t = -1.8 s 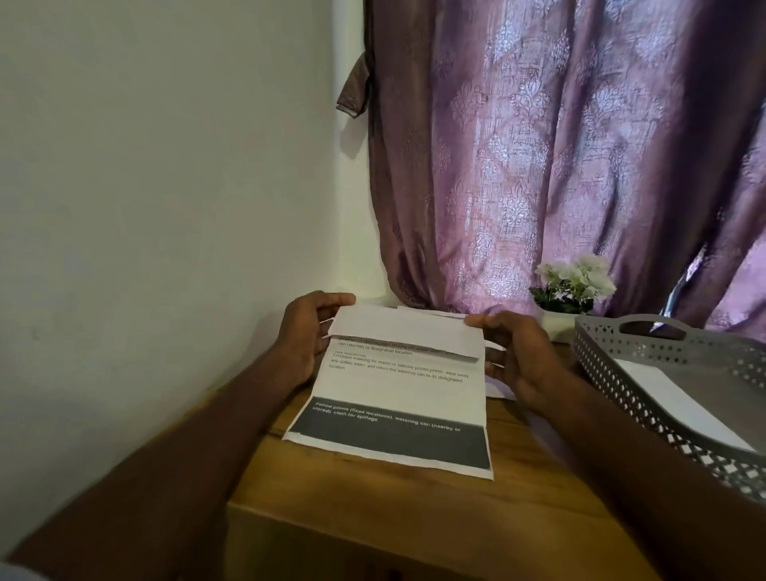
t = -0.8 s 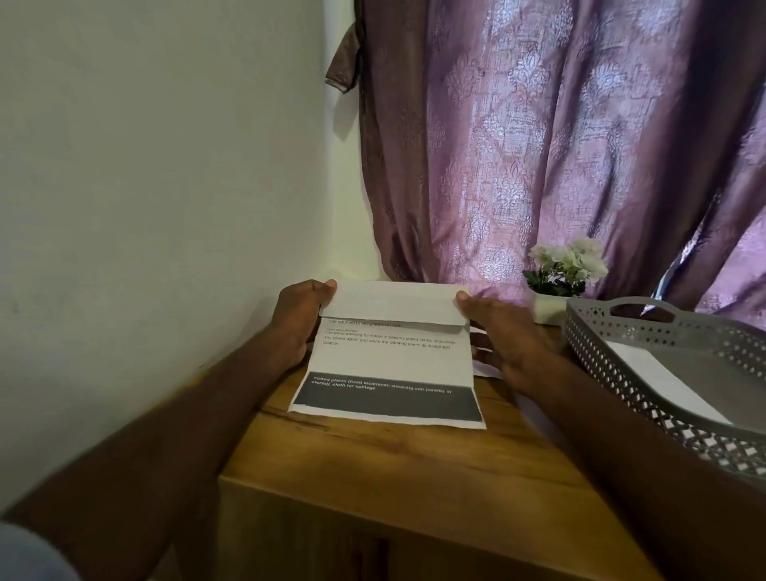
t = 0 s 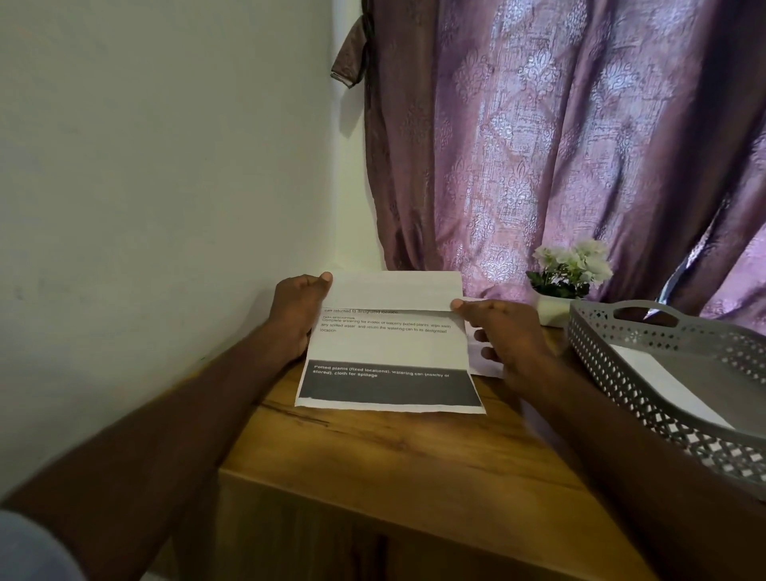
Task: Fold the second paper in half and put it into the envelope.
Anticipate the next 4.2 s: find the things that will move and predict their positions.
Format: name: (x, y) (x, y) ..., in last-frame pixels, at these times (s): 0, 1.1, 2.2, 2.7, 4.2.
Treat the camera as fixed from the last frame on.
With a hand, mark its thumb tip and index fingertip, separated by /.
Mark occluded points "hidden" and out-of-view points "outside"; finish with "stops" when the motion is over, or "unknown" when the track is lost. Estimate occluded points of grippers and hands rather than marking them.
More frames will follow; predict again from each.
folded white printed sheet with a black band: (389, 340) (401, 356) (412, 343) (404, 332) (412, 317)
left hand: (329, 274)/(326, 293) (336, 261)/(339, 286) (361, 288)/(350, 305) (345, 304)/(350, 287) (363, 298)/(360, 300)
right hand: (456, 301)/(463, 309) (453, 318)/(457, 312) (466, 310)/(470, 307) (473, 324)/(467, 306) (448, 306)/(451, 309)

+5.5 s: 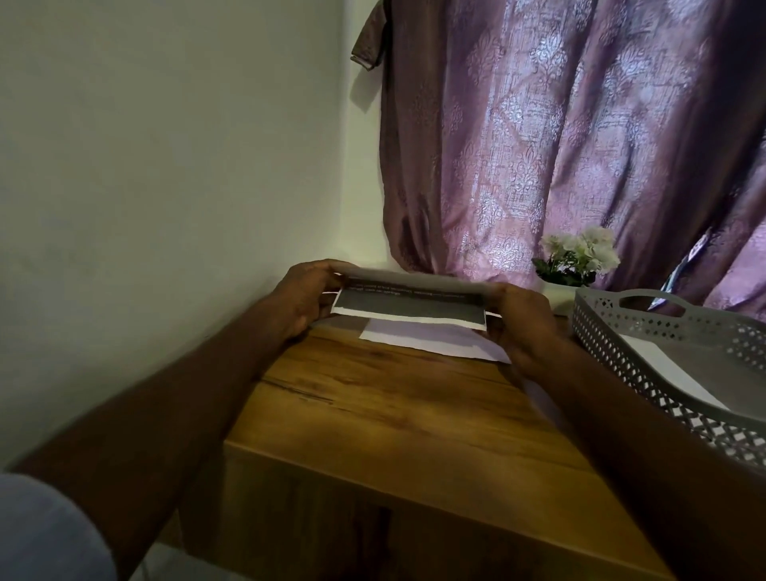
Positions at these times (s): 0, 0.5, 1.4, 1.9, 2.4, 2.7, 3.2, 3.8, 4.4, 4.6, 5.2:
folded white printed sheet with a black band: (413, 297) (408, 315) (381, 389) (396, 394) (353, 388) (328, 393) (364, 391) (377, 393) (433, 276) (433, 275) (424, 326)
left hand: (353, 278)/(356, 273) (354, 277)/(349, 281) (382, 332)/(373, 328) (394, 372)/(373, 341) (308, 363)/(297, 333) (312, 365)/(298, 334) (311, 362)/(307, 336) (319, 366)/(304, 358) (383, 283)/(379, 288) (398, 281)/(387, 278) (396, 326)/(393, 321)
right hand: (473, 297)/(473, 287) (480, 306)/(464, 292) (406, 375)/(394, 364) (400, 380)/(388, 352) (407, 379)/(397, 354) (323, 367)/(328, 340) (444, 397)/(442, 364) (443, 393)/(472, 404) (453, 290)/(454, 289) (451, 282)/(456, 281) (441, 325)/(451, 332)

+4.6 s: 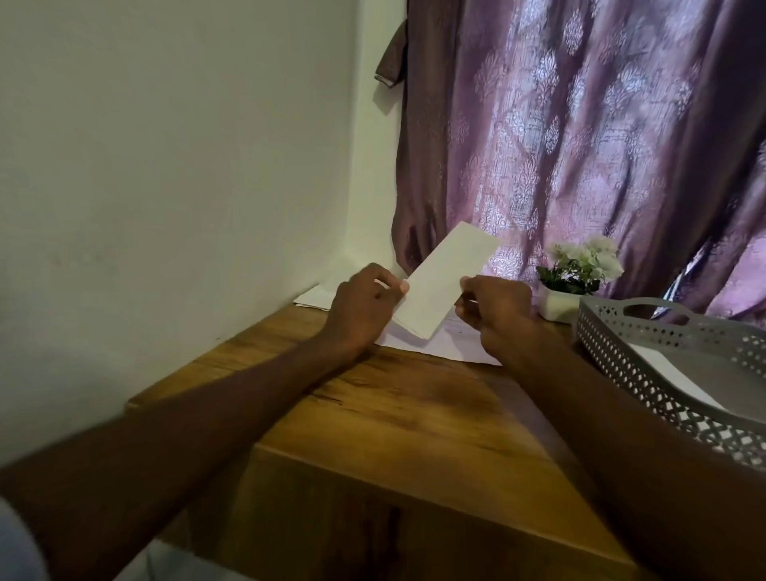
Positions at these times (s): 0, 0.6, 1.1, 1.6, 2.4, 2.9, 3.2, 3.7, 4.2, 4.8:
folded white printed sheet with a black band: (440, 280) (430, 330) (431, 330) (431, 330) (431, 330) (431, 330) (431, 330) (431, 330) (440, 329) (439, 335)
long white envelope with a yellow flap strip: (321, 294) (321, 294) (321, 294) (309, 287) (347, 275) (426, 287) (428, 318) (375, 335) (393, 349) (396, 359)
left hand: (406, 285)/(394, 282) (403, 331)/(399, 325) (301, 310)/(305, 282) (312, 314)/(311, 297) (315, 251)/(328, 259) (361, 218)/(376, 244) (425, 213)/(413, 231) (402, 279)/(405, 304) (379, 290)/(386, 294) (377, 280)/(371, 285)
right hand: (457, 287)/(462, 287) (447, 330)/(457, 337) (424, 301)/(431, 294) (335, 308)/(347, 301) (395, 279)/(392, 249) (499, 254)/(489, 225) (491, 252)/(476, 228) (438, 257)/(446, 239) (435, 312)/(462, 313) (433, 337)/(446, 327)

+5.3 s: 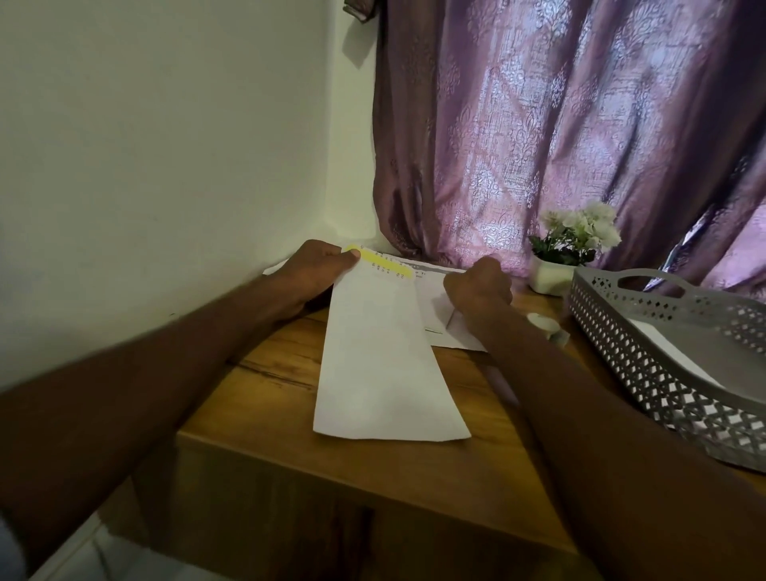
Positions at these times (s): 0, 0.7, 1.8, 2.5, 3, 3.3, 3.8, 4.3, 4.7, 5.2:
folded white printed sheet with a black band: (438, 305) (443, 285) (456, 238) (447, 238) (449, 226) (453, 201) (428, 215) (420, 207) (419, 240) (422, 245)
long white envelope with a yellow flap strip: (382, 347) (383, 347) (387, 366) (358, 372) (358, 373) (356, 375) (354, 377) (354, 377) (355, 374) (357, 367)
left hand: (358, 249)/(354, 274) (356, 247)/(352, 265) (379, 284)/(396, 268) (385, 288)/(397, 273) (392, 288)/(398, 273) (391, 289)/(395, 279) (392, 294)/(397, 282) (395, 293)/(400, 276) (393, 284)/(395, 277) (389, 282)/(392, 281)
right hand: (456, 279)/(475, 274) (447, 270)/(468, 253) (454, 243)/(459, 229) (435, 251)/(449, 214) (434, 246)/(449, 206) (444, 231)/(483, 200) (427, 250)/(435, 223) (413, 242)/(421, 236) (412, 262)/(414, 257) (420, 254)/(421, 256)

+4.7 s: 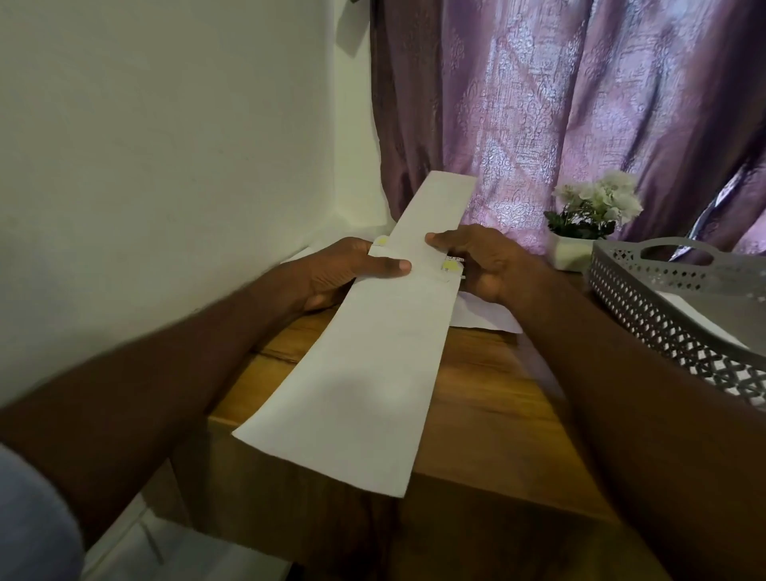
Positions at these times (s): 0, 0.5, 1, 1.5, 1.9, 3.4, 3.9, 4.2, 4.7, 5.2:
folded white printed sheet with a black band: (431, 222) (435, 227) (423, 234) (419, 239) (418, 242) (410, 245) stops
right hand: (425, 245)/(427, 240) (433, 237)/(434, 240) (430, 237)/(431, 237) (436, 233)/(434, 239) (432, 233)/(432, 238) (413, 250)/(412, 249) (418, 253)/(415, 252) (415, 260)/(411, 248) (414, 253)/(410, 250) (417, 260)/(414, 242)

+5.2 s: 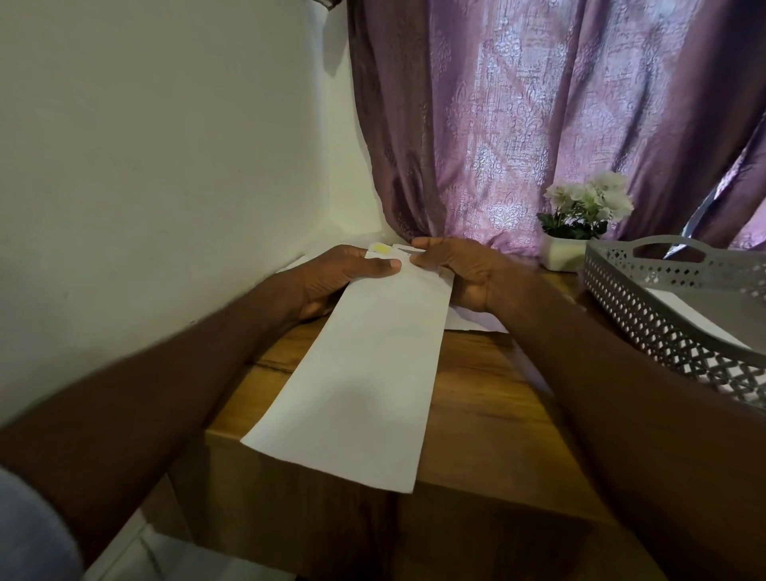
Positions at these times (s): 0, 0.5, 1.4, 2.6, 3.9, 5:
long white envelope with a yellow flap strip: (373, 359) (372, 351) (350, 354) (351, 361) (366, 342) (354, 343)
left hand: (397, 266)/(397, 268) (375, 240)/(381, 262) (377, 239)/(383, 266) (388, 241)/(395, 268) (366, 244)/(373, 254) (356, 241)/(357, 246)
right hand: (412, 265)/(408, 248) (421, 225)/(416, 240) (406, 225)/(405, 263) (408, 204)/(411, 250) (408, 267)/(407, 254) (416, 260)/(393, 254)

